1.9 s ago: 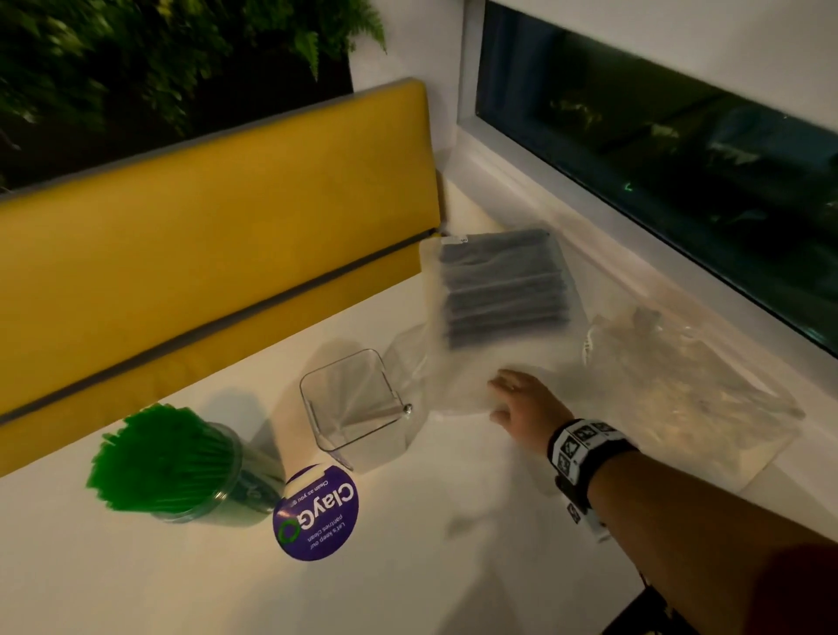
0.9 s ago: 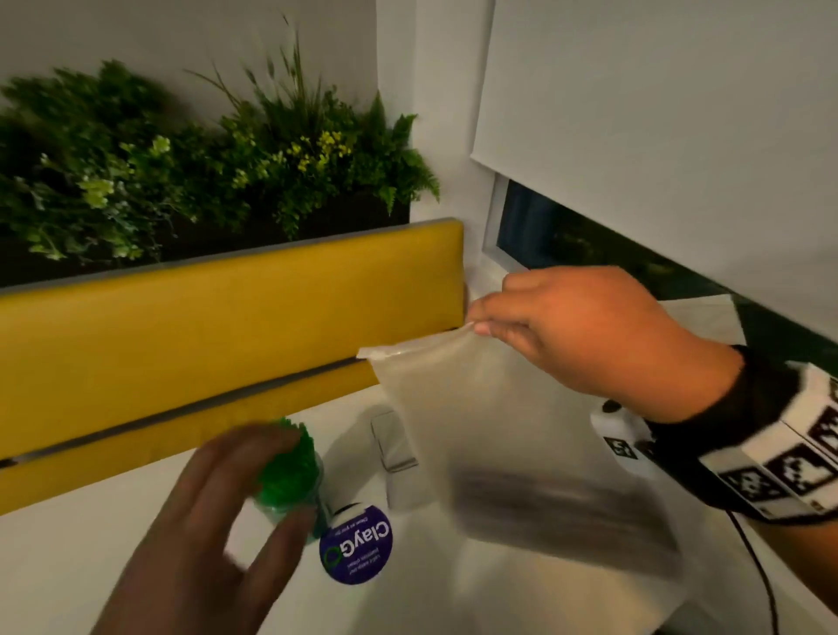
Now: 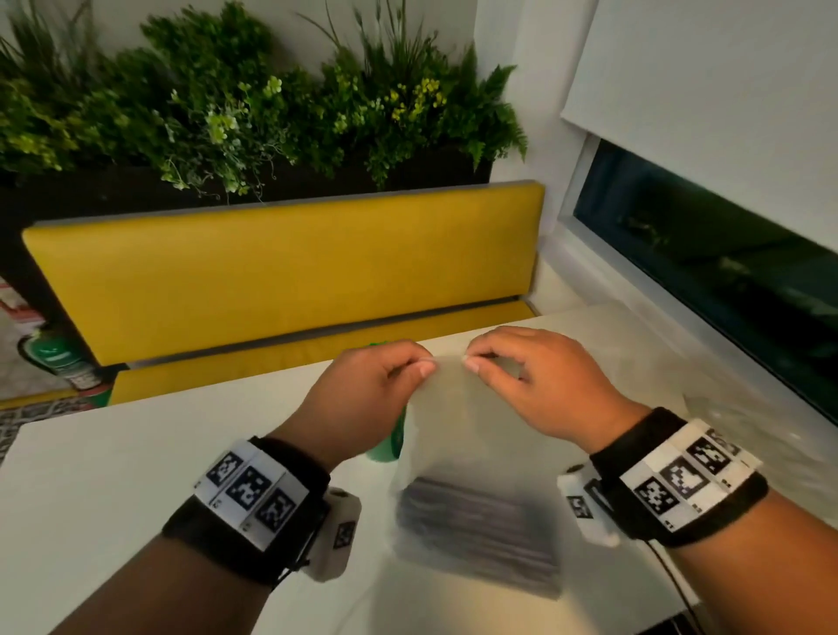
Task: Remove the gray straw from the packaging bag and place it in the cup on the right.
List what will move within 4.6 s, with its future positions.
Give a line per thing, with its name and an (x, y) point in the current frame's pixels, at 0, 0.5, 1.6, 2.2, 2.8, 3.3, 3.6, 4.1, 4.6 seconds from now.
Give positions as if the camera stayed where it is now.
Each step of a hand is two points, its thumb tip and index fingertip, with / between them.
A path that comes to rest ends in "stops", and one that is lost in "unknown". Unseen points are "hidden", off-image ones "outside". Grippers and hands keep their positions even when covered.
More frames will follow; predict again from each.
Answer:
frosted zip bag: (478, 478) (493, 454) (431, 470) (444, 466) (469, 471) (446, 542) (452, 536) (421, 546) (426, 548)
left hand: (426, 363)/(433, 374) (403, 329)/(415, 342) (330, 348)/(341, 367) (444, 396)/(452, 383) (411, 624)/(403, 592) (430, 629)/(457, 549) (413, 566)/(393, 572) (457, 594)/(424, 575) (455, 570)/(449, 559)
right hand: (473, 360)/(465, 360) (662, 393)/(656, 387) (579, 433)/(565, 420) (559, 419)/(549, 413) (550, 362)/(537, 374) (494, 444)/(485, 448) (467, 487)/(469, 446) (485, 551)/(460, 489) (479, 520)/(446, 533)

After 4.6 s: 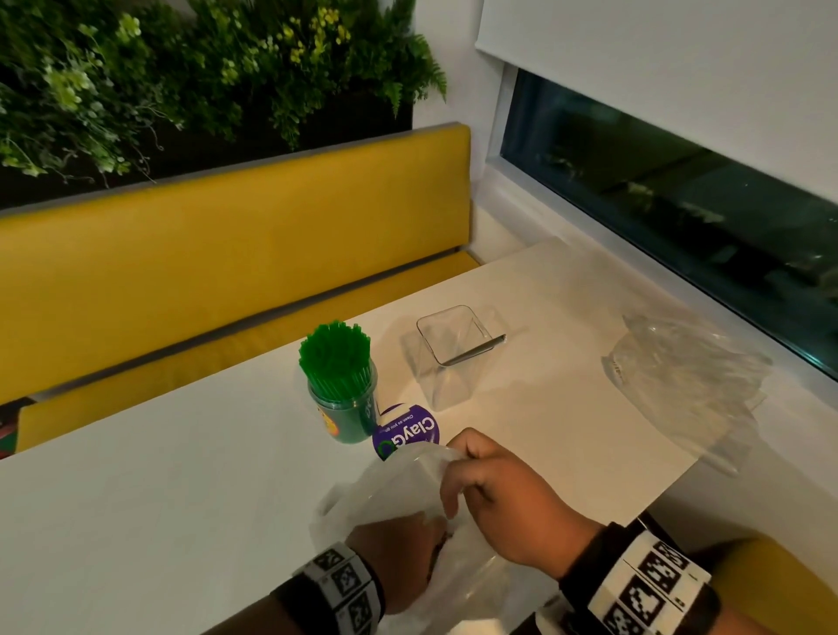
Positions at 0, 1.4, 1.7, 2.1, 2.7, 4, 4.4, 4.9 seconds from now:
frosted zip bag: (419, 524) (471, 499) (460, 486) (460, 474) (452, 487) (444, 496) (457, 496) (462, 496)
bunch of wrapped gray straws: hidden (457, 403) (458, 220) (463, 325) (459, 334) (459, 334) (459, 334) hidden
bunch of wrapped gray straws: hidden hidden hidden hidden hidden hidden (477, 483) (453, 258)
left hand: (450, 534)/(441, 523) (481, 415)/(478, 402) (487, 218)/(474, 207) (481, 330)/(441, 289) (475, 455)/(480, 453) (468, 498)/(455, 490) (486, 492)/(479, 482) (482, 231)/(489, 220)
right hand: (470, 487)/(438, 508) (540, 459)/(500, 437) (539, 453)/(498, 438) (533, 448)/(495, 432) (491, 454)/(459, 437) (506, 475)/(469, 461) (531, 469)/(493, 442) (538, 467)/(500, 451)

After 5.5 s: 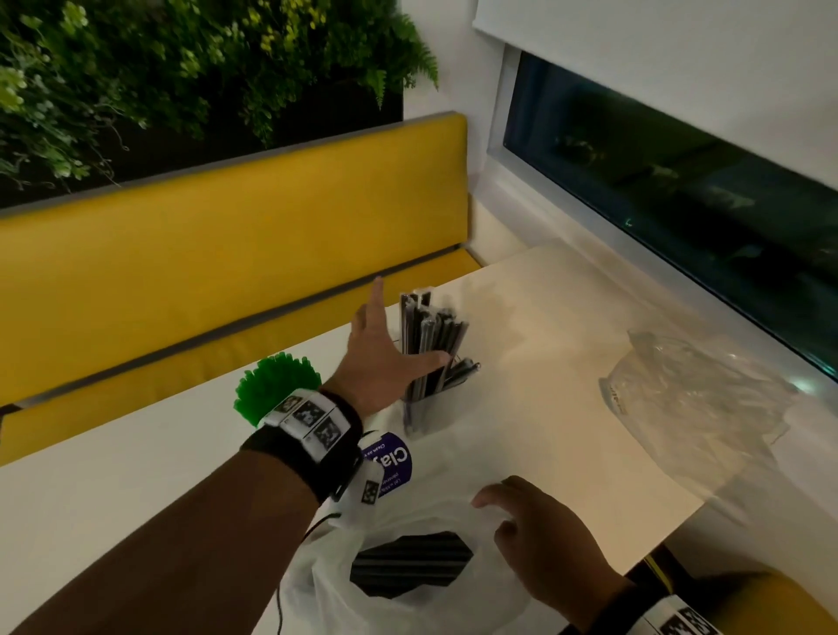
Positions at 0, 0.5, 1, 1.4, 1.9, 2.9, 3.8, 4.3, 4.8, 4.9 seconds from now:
frosted zip bag: (419, 550) (393, 594) (403, 615) (435, 591) (425, 561) (417, 556) (388, 526) (446, 558) (393, 598) (396, 605)
bunch of wrapped gray straws: hidden (437, 562) (444, 569) (394, 453) (410, 323) (409, 346) (425, 380) (410, 368) stops
left hand: (446, 350)/(382, 277) (444, 577)/(440, 530) (455, 583)/(454, 552) (442, 442)/(448, 422) (440, 305)/(425, 282) (442, 358)/(395, 306) (446, 322)/(449, 301) (449, 488)/(455, 497) (443, 564)/(426, 538) (434, 571)/(424, 549)
right hand: (509, 528)/(470, 505) (457, 551)/(419, 543) (480, 551)/(448, 532) (496, 540)/(460, 529) (506, 526)/(477, 516) (481, 510)/(471, 495) (465, 446)/(441, 386) (467, 477)/(459, 413) (442, 552)/(413, 510) (446, 552)/(424, 509)

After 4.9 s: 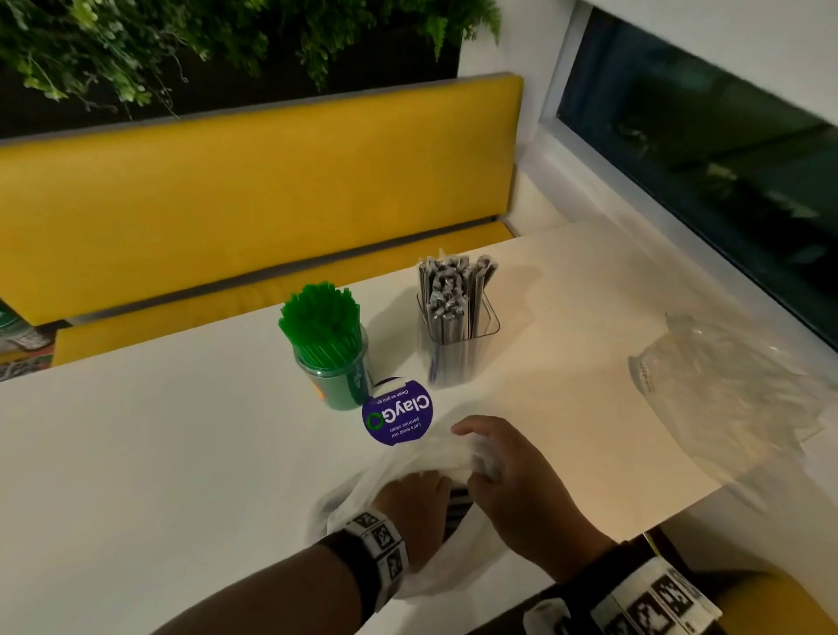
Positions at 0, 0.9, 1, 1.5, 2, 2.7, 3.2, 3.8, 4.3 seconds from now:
frosted zip bag: (419, 511) (462, 502) (452, 495) (436, 449) (436, 449) (445, 470) (438, 502) (438, 475) (470, 464)
bunch of wrapped gray straws: (456, 511) (450, 425) (444, 323) (454, 265) (469, 315) hidden hidden hidden hidden
bunch of wrapped gray straws: hidden hidden hidden hidden hidden hidden (452, 489) (447, 450) (405, 247)
left hand: (447, 505)/(438, 486) (492, 435)/(495, 427) (483, 304)/(490, 290) (479, 246)/(473, 244) (557, 205)/(514, 111) (475, 464)/(470, 449) (448, 493)/(443, 477) (458, 458)/(454, 457) (426, 201)/(429, 196)
right hand: (468, 477)/(452, 432) (514, 469)/(507, 436) (504, 459)/(491, 387) (511, 380)/(487, 320) (505, 381)/(489, 319) (477, 424)/(462, 374) (504, 499)/(471, 489) (474, 473)/(473, 430) (532, 427)/(533, 398)

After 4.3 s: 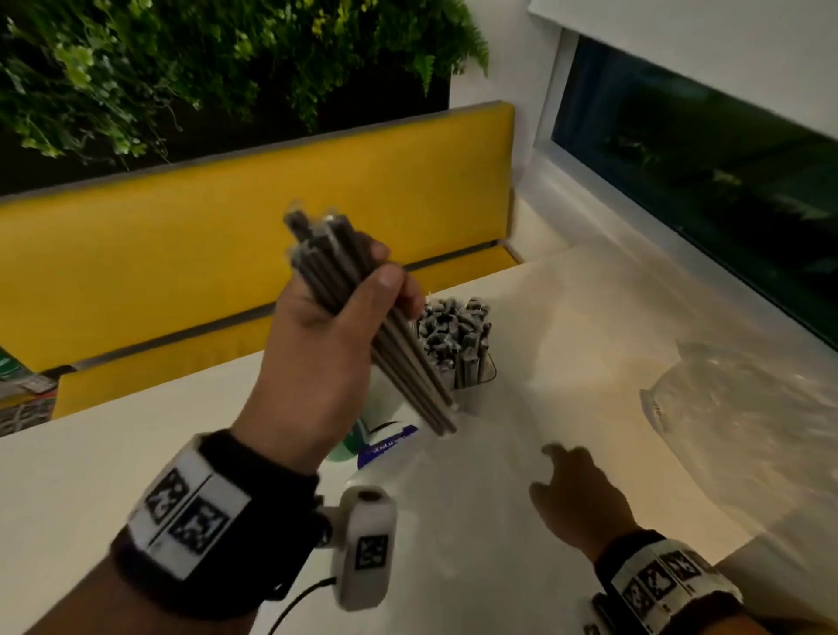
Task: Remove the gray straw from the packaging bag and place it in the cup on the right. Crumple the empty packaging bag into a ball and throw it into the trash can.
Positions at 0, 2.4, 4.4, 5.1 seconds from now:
frosted zip bag: (471, 524) hidden hidden (659, 434)
crinkled clear plastic bag: (746, 439) (746, 439) hidden (676, 466)

